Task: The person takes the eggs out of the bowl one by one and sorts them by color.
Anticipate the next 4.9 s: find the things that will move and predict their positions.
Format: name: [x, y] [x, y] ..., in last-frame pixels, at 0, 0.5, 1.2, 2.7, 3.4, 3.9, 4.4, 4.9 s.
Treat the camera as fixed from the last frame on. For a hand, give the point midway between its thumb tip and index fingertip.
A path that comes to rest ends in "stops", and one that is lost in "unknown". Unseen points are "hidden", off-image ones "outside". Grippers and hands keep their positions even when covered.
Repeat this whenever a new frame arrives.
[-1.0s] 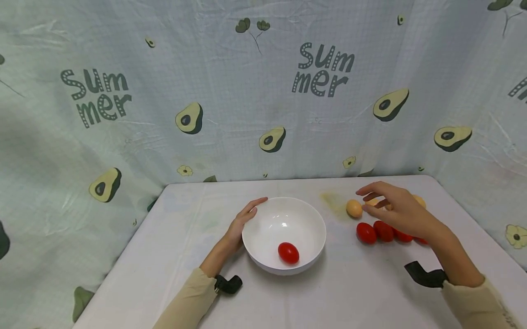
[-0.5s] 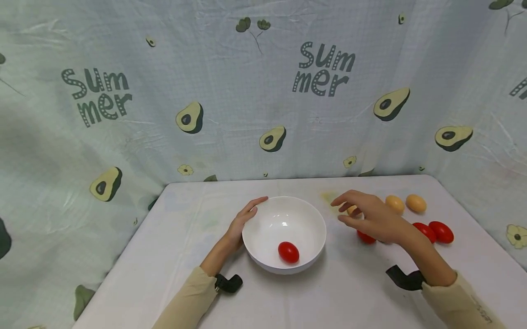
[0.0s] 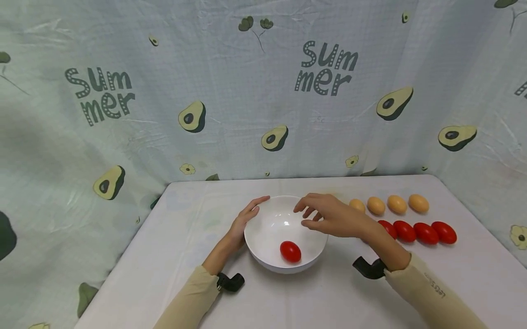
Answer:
red egg: [291, 251] [291, 251] [291, 252] [291, 239] [296, 227] [305, 220] [318, 218] [339, 213]
right hand: [295, 219] [277, 235] [276, 245] [281, 241] [286, 228] [296, 222] [309, 221] [331, 213]

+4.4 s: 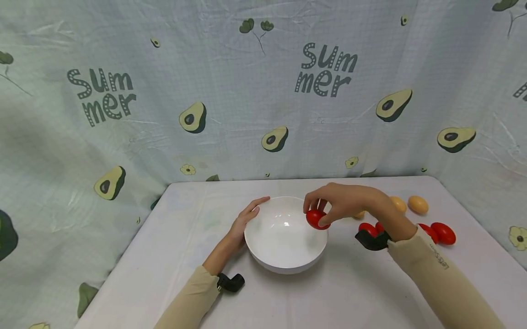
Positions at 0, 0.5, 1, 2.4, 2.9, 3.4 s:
red egg: [318, 218] [339, 213] [363, 212] [444, 209] [455, 219] hidden
right hand: [309, 221] [330, 214] [356, 212] [436, 204] [451, 213] unknown

